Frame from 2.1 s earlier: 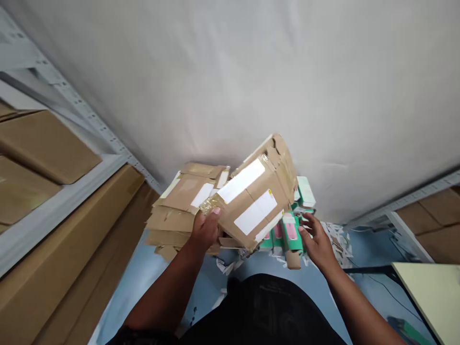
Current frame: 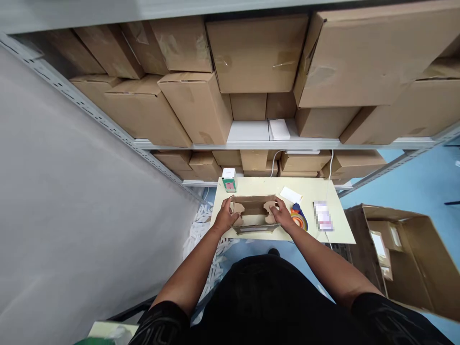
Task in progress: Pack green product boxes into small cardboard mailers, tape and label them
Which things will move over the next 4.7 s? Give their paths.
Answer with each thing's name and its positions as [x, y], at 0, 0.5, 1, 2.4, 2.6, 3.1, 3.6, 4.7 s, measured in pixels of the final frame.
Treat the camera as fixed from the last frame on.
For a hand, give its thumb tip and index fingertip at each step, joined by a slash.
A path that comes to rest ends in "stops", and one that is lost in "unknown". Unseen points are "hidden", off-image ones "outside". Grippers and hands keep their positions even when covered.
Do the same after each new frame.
small cardboard mailer: [254, 214] [252, 210] [246, 210] [243, 211] [236, 215] [237, 223] [234, 225] [243, 221]
blue and orange tape dispenser: [298, 218] [298, 218] [298, 218] [267, 203] [254, 206] [247, 212] [247, 215] [257, 215]
left hand: [238, 213]/[235, 198] [237, 213]/[236, 209] [233, 213]/[236, 210] [242, 211]/[247, 212] [233, 202]/[242, 209] [234, 209]/[236, 214] [232, 214]/[233, 218] [236, 226]/[235, 210]
right hand: [271, 205]/[272, 198] [278, 225]/[273, 214] [269, 214]/[274, 209] [275, 208]/[271, 190] [265, 212]/[257, 193] [260, 216]/[249, 201] [260, 221]/[248, 205] [270, 219]/[258, 204]

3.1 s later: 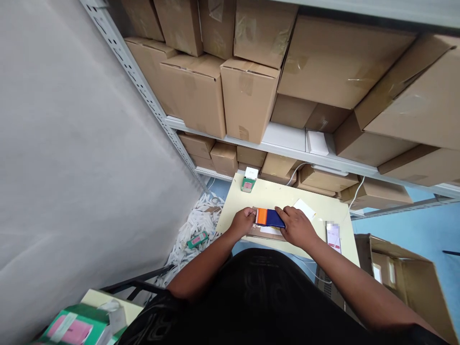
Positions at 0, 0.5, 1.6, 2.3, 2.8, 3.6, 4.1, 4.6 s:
small cardboard mailer: [266, 230] [264, 233] [268, 232] [274, 227] [280, 230] [276, 218] stops
blue and orange tape dispenser: [270, 218] [270, 222] [279, 224] [277, 216] [294, 224] [328, 230] [309, 226] [309, 234]
left hand: [256, 212]/[256, 217] [253, 217]/[253, 221] [252, 229]/[253, 213] [267, 234]/[265, 206] [269, 235]/[268, 208] [257, 226]/[261, 206] stops
right hand: [283, 226]/[275, 208] [283, 232]/[273, 212] [293, 232]/[282, 214] [290, 223]/[281, 207] [310, 236]/[297, 212] [344, 242]/[330, 221] [320, 235]/[309, 219] [307, 232]/[307, 230]

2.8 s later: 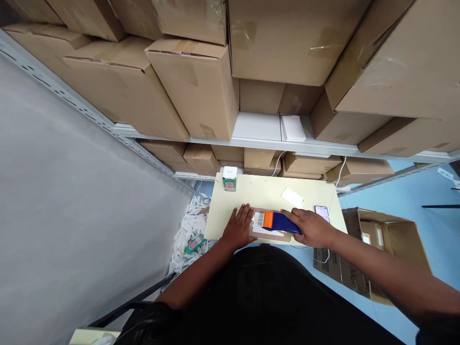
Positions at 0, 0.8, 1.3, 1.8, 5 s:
small cardboard mailer: [267, 230] [263, 217] [263, 217] [262, 217] [260, 226]
blue and orange tape dispenser: [280, 222] [315, 220] [298, 218] [299, 226] [297, 225]
left hand: [257, 237]/[252, 209] [245, 229]/[246, 207] [246, 230]/[246, 207] [245, 230]/[247, 207] [247, 232]/[239, 220]
right hand: [296, 233]/[281, 211] [331, 231]/[316, 211] [308, 225]/[297, 211] [296, 225]/[296, 222] [277, 225]/[278, 220]

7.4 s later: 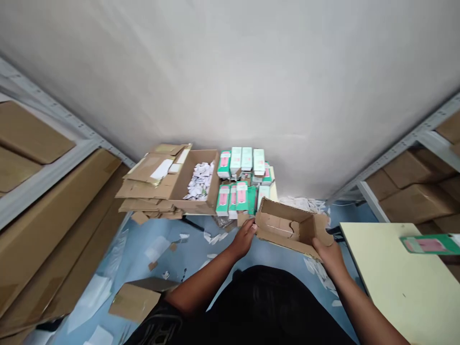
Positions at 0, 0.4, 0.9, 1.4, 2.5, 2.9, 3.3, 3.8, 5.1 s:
small cardboard mailer: [289, 228] [239, 226] [221, 212] [197, 217] [187, 216] [263, 242] [368, 281] [426, 264] [459, 270]
green product box: [430, 245] [430, 245] [430, 245] [430, 245] [430, 245] [430, 245] [430, 245] [430, 245] [443, 218]
small crumpled paper wad: hidden hidden hidden hidden [191, 218] [260, 238] [354, 272] [410, 261] [449, 272]
left hand: [256, 224]/[262, 221] [185, 199]/[190, 200] [196, 193]/[200, 186] [191, 195]/[194, 192] [171, 197]/[179, 184] [240, 220]/[249, 211] [332, 242]/[336, 231] [402, 229]/[402, 231] outside
right hand: [312, 239]/[312, 240] [260, 227]/[262, 229] [239, 214]/[242, 218] [216, 220]/[219, 225] [219, 235]/[221, 238] [284, 271]/[285, 272] [381, 318]/[375, 313] [437, 302]/[433, 303] outside

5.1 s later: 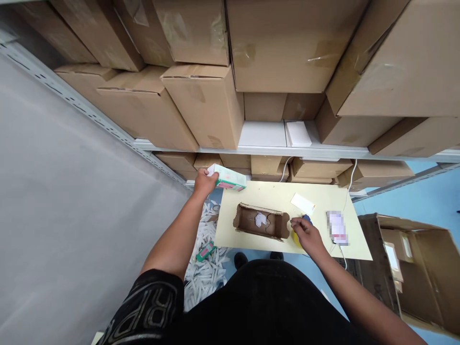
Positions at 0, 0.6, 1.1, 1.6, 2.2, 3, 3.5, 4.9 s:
small cardboard mailer: [261, 221] [261, 221] [259, 227] [260, 228] [261, 256] outside outside outside
green product box: [228, 178] [263, 222] [260, 224] [260, 226] [259, 249] outside outside outside
left hand: [217, 173]/[209, 172] [243, 221]/[240, 221] [242, 229]/[241, 225] [238, 231]/[237, 220] [244, 282]/[247, 276] outside unknown
right hand: [292, 223]/[291, 221] [278, 227]/[280, 228] [276, 227]/[278, 226] [276, 239]/[278, 239] [281, 247]/[280, 242] outside outside outside

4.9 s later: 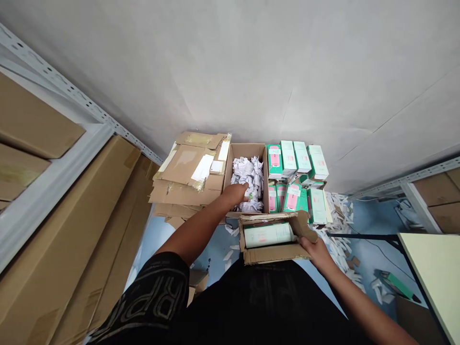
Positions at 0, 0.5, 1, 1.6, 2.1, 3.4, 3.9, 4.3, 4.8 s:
small cardboard mailer: [273, 238] [272, 237] [279, 238] [297, 256] [405, 299] outside outside outside outside
green product box: [268, 235] [267, 235] [284, 239] [308, 265] [400, 297] outside outside hidden hidden
handful of crumpled paper: [246, 192] [244, 189] [272, 238] [291, 254] [403, 298] outside outside outside hidden
left hand: [248, 201]/[246, 190] [239, 185]/[237, 179] [265, 230]/[259, 220] [271, 238]/[272, 223] [375, 268]/[366, 248] outside outside outside outside
right hand: [300, 238]/[300, 243] [298, 239]/[297, 244] [297, 244]/[297, 249] [322, 274]/[319, 278] [438, 338]/[427, 344] outside outside outside outside

